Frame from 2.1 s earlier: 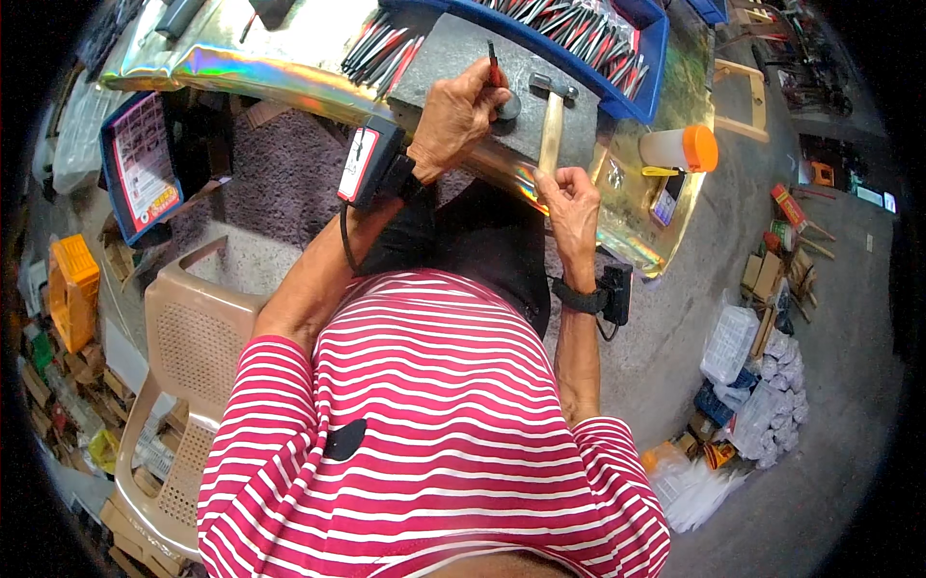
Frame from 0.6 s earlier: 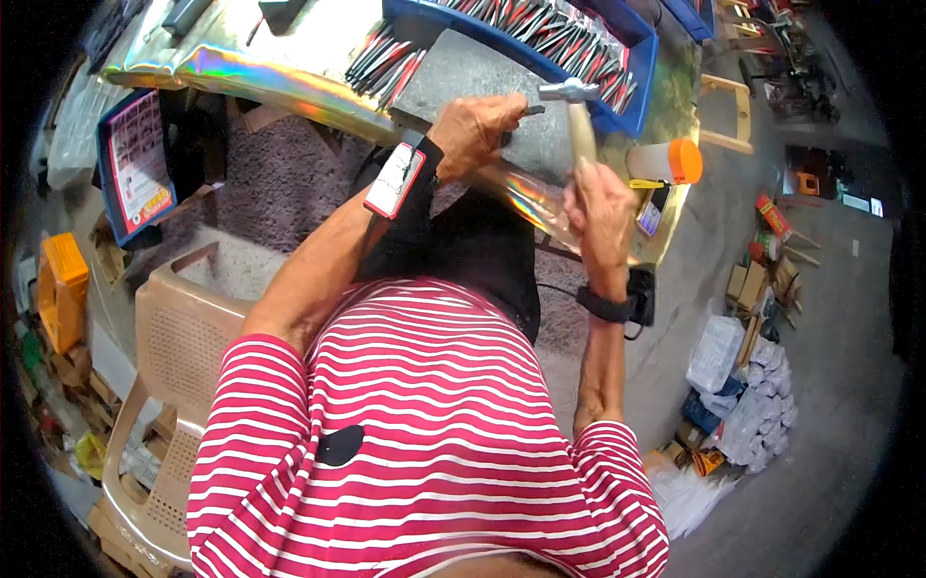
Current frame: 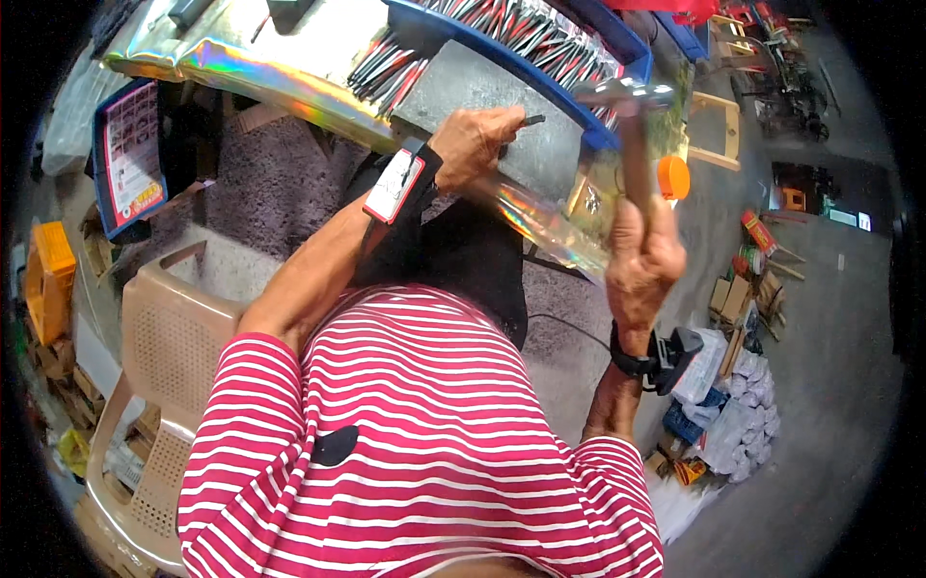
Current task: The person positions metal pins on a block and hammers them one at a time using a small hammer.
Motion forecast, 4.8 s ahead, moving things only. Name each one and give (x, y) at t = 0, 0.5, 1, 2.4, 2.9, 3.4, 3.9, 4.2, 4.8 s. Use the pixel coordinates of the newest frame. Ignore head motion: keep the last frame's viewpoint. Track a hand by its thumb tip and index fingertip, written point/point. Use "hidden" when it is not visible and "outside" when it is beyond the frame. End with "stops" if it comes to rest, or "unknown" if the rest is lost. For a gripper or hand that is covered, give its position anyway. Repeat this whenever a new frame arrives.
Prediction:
small hammer with wooden handle: (632, 144) (606, 147) (548, 145) stops
slim red and black metal tool: (524, 123) (526, 128) (472, 6) hidden hidden hidden hidden hidden hidden
slim red and black metal tool: hidden hidden hidden hidden hidden hidden hidden (372, 56) (405, 61)
left hand: (501, 137)/(514, 125) (509, 140)/(515, 131) (469, 34)/(464, 22) (375, 75)/(376, 64) (391, 64)/(379, 58) (375, 65)/(368, 59) (368, 66)/(366, 59) (365, 66)/(370, 53) (405, 78)/(405, 73)
right hand: (627, 200)/(634, 193) (593, 189)/(593, 196) (551, 167)/(533, 180) (553, 176)/(567, 168) (573, 198)/(580, 190) (598, 227)/(599, 222) (596, 214)/(597, 215) (591, 212)/(599, 209) (588, 214)/(598, 217)

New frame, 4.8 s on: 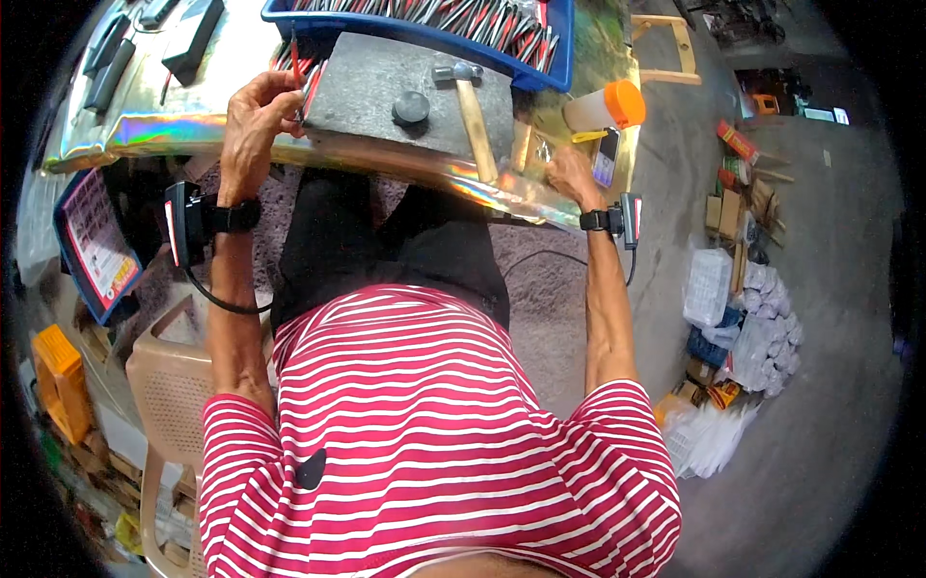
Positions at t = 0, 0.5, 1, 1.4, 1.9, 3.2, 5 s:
slim red and black metal tool: (297, 72) (327, 78) (395, 81) (400, 87) (393, 88) (385, 102) (380, 93)
tiny metal pin: hidden hidden (515, 128) (448, 137) (444, 133) (431, 145) (420, 142)
left hand: (300, 89)/(302, 83) (341, 95)/(349, 91) (412, 101)/(423, 97) (418, 100)/(428, 99) (410, 97)/(418, 96) (400, 112)/(409, 109) (400, 108)/(406, 105)
right hand: (548, 163)/(559, 164) (555, 161)/(555, 164) (515, 136)/(518, 140) (455, 141)/(461, 142) (452, 139)/(460, 140) (439, 146)/(445, 155) (429, 144)/(422, 133)

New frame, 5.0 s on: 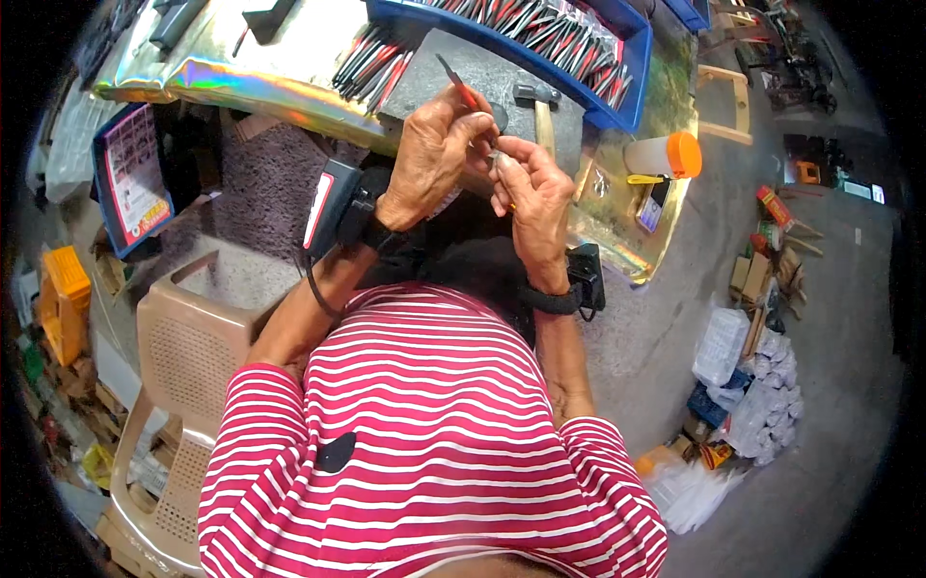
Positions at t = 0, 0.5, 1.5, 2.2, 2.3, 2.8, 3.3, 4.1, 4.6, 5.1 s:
slim red and black metal tool: (467, 97) (447, 79) (474, 74) (480, 80) stops
left hand: (485, 117)/(490, 115) (467, 94)/(471, 93) (486, 94)/(488, 96) stops
right hand: (504, 158)/(498, 145) (549, 173)/(551, 163) (539, 169)/(554, 168) (544, 173)/(539, 165) stops

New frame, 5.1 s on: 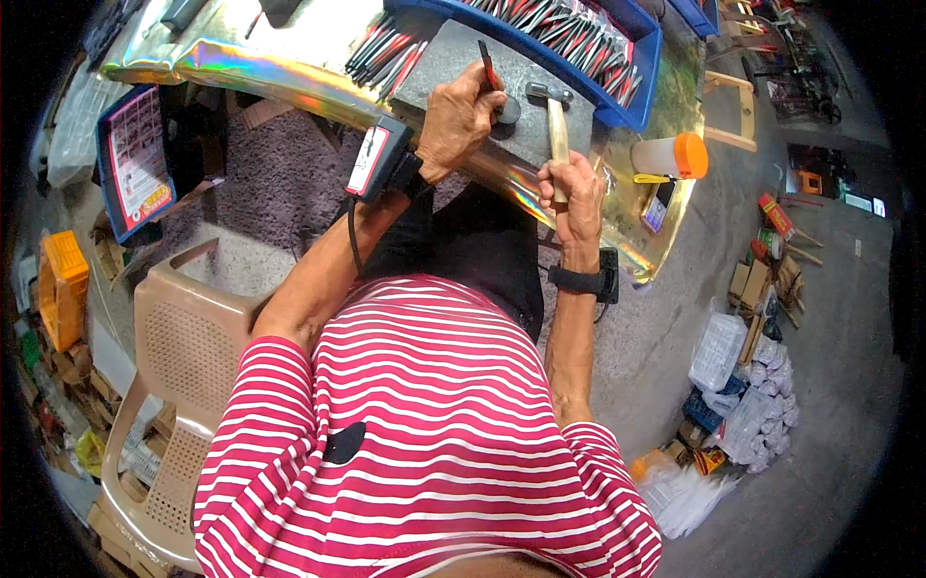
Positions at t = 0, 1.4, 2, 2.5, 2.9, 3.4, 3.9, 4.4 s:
small hammer with wooden handle: (557, 131) (561, 129) (577, 121) (717, 148) (816, 192) (618, 122) (568, 137) (563, 133)
slim red and black metal tool: (491, 75) (524, 101) (523, 106) (534, 103) (535, 103) (536, 104) (494, 7) outside
left hand: (500, 92)/(496, 89) (511, 114)/(517, 103) (511, 121)/(525, 104) (516, 120)/(520, 107) unknown
right hand: (558, 164)/(552, 154) (573, 157)/(573, 167) (597, 180)/(617, 159) (653, 200)/(660, 178) (721, 223)/(729, 203) (613, 170)/(611, 177) (568, 163)/(553, 180) (553, 166)/(571, 185)

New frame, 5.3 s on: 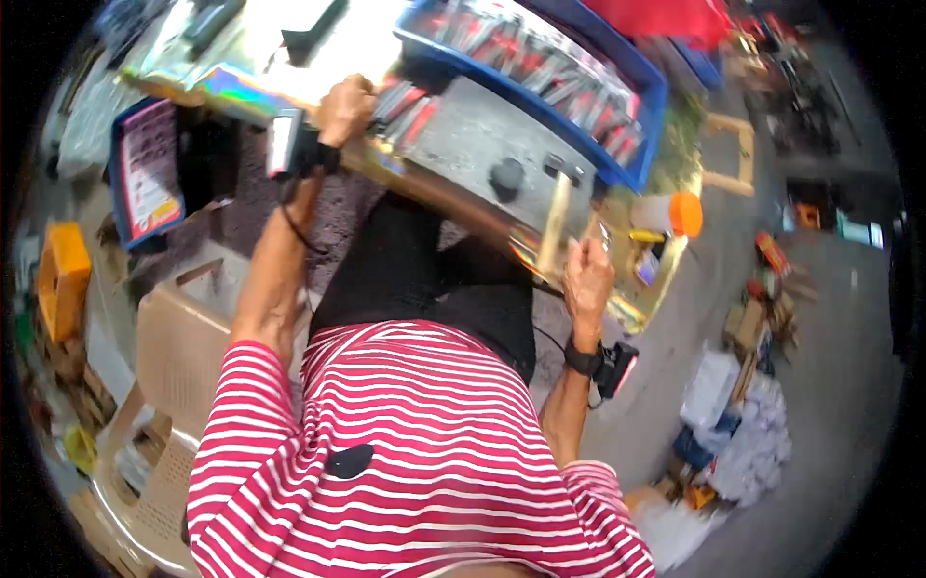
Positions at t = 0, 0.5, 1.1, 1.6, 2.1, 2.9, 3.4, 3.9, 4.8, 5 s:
slim red and black metal tool: hidden hidden (359, 83) (347, 69) (407, 106) (471, 155) (509, 182) (495, 175) (477, 179) (475, 178)
tiny metal pin: hidden hidden hidden hidden hidden (600, 228) (522, 237) (516, 241) (508, 242) (510, 230)
left hand: (371, 97)/(363, 88) (353, 91)/(351, 84) (347, 94)/(348, 85) (333, 81)/(351, 68) (404, 126)/(414, 115) (478, 187)/(482, 186) (512, 193)/(523, 186) (511, 195)/(514, 192) (502, 206)/(500, 198) (501, 203)/(503, 195)
right hand: (572, 238)/(576, 247) (600, 253)/(597, 252) (592, 236)/(591, 238) (587, 236)/(593, 236) (590, 234)/(595, 238) (598, 235)/(598, 242) (531, 242)/(531, 246) (522, 246)/(524, 248) (517, 244)/(515, 250) (516, 233)/(513, 239)

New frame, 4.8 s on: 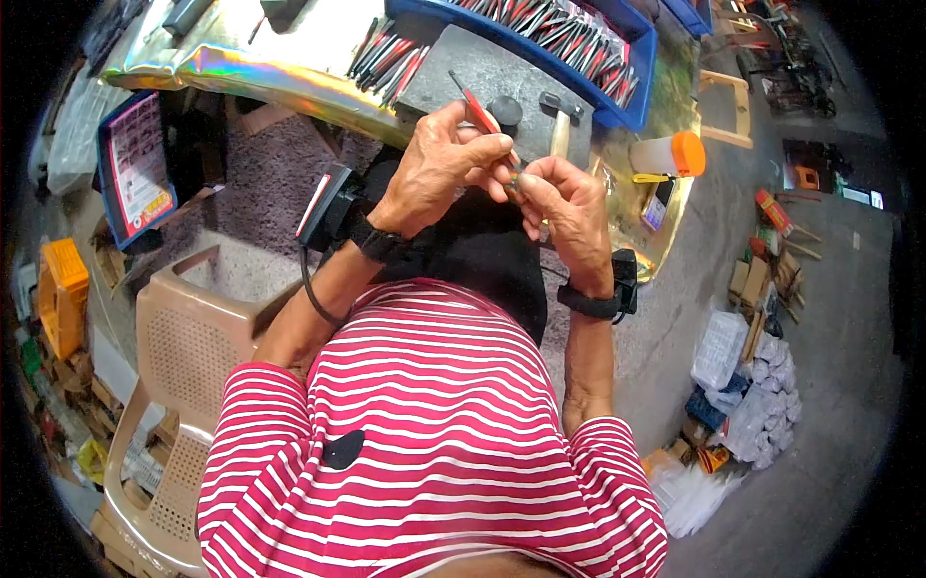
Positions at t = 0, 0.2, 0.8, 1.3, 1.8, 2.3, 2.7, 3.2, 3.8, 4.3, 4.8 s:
small hammer with wooden handle: (560, 136) (560, 136) (560, 136) (560, 136) (560, 136) (560, 136) (560, 136) (560, 136) (567, 145) (625, 128) (780, 163)
slim red and black metal tool: (480, 114) (478, 114) (494, 82) (499, 80) (495, 79) (502, 80) (515, 91) (519, 90) (531, 103) stops
left hand: (508, 137)/(504, 132) (506, 135)/(508, 130) (510, 103)/(510, 100) (513, 99)/(509, 97) (510, 97)/(505, 97) (511, 100)/(507, 97) (513, 107)/(511, 99) (509, 107)/(515, 98) (514, 118)/(524, 104) stops
right hand: (525, 177)/(523, 185) (523, 168)/(521, 176) (515, 134)/(506, 129) (580, 170)/(574, 159) (587, 177)/(582, 167) (581, 179)/(579, 169) (572, 180)/(570, 173) (565, 174)/(566, 175) (555, 174)/(552, 168) (612, 175)/(620, 170) (707, 195)/(716, 179)

